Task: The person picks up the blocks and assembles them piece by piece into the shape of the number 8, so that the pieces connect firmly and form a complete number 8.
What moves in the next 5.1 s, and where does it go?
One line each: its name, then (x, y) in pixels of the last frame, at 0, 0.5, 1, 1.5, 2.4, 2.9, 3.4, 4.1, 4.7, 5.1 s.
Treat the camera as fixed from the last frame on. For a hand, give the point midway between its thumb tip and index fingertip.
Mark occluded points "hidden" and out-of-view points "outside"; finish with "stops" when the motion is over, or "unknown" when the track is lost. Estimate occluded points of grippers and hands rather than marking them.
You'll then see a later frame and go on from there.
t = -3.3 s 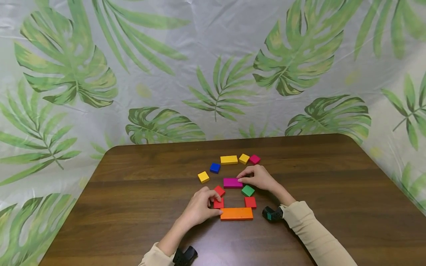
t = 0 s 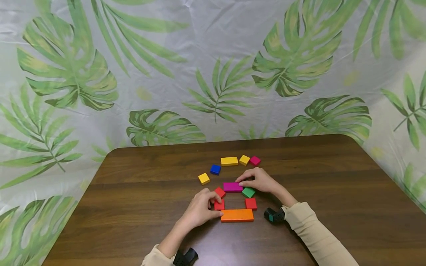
yellow square block: (204, 178) (204, 178) (204, 178) (204, 178) (204, 178) (204, 178) (204, 178) (204, 180) (197, 199) (202, 214)
right hand: (240, 182) (240, 182) (245, 188) (252, 201) stops

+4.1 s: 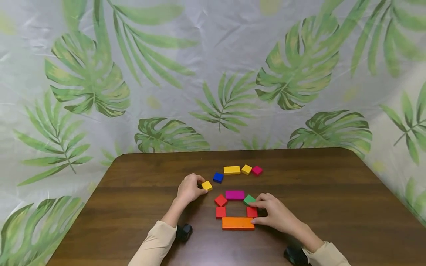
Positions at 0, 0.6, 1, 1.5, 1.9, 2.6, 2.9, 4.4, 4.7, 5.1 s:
yellow square block: (207, 186) (200, 204) (203, 219) (209, 232) (217, 233) (220, 233) stops
left hand: (209, 186) (203, 205) (205, 219) (211, 232) (218, 233) (221, 232) (221, 233) (213, 186) (219, 177) (221, 176)

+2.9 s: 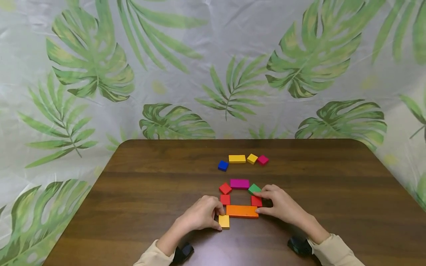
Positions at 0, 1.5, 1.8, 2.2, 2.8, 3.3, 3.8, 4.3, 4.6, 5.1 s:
blue square block: (223, 166) (223, 166) (223, 166) (223, 167) (216, 174) (207, 192) (206, 209) (205, 228) (211, 239) (216, 241)
left hand: (226, 222) (219, 175) (224, 167) (227, 166) (219, 175) (209, 194) (207, 212) (206, 231) (212, 243) (216, 238)

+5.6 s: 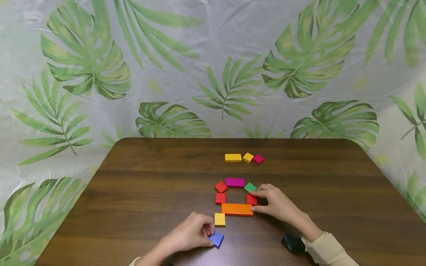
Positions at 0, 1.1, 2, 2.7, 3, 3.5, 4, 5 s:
left hand: (216, 239) (220, 233) (221, 232) (218, 224) (220, 211) (225, 207) stops
right hand: (253, 200) (252, 199) (252, 199) (252, 199) (252, 199) (252, 200) (252, 200) (265, 169)

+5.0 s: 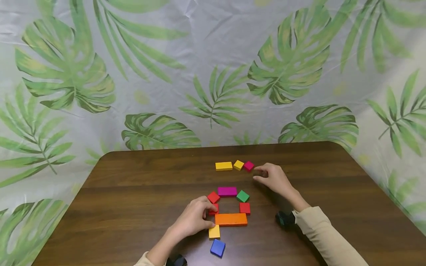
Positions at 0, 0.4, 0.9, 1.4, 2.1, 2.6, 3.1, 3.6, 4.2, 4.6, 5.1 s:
pink square block: (249, 166) (249, 166) (248, 166) (250, 167) (267, 185) (270, 206) (264, 222) (254, 229) (251, 229) stops
right hand: (256, 175) (254, 166) (251, 166) (254, 167) (268, 185) (272, 207) (267, 221) (256, 228) (253, 230) stops

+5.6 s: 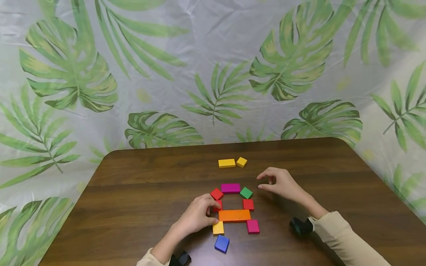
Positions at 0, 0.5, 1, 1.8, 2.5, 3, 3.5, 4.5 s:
yellow square block: (242, 162) (242, 162) (242, 162) (262, 182) (278, 216) (275, 233) (266, 243) (257, 241)
right hand: (260, 183) (250, 164) (245, 162) (265, 181) (280, 218) (276, 233) (270, 245) (261, 244)

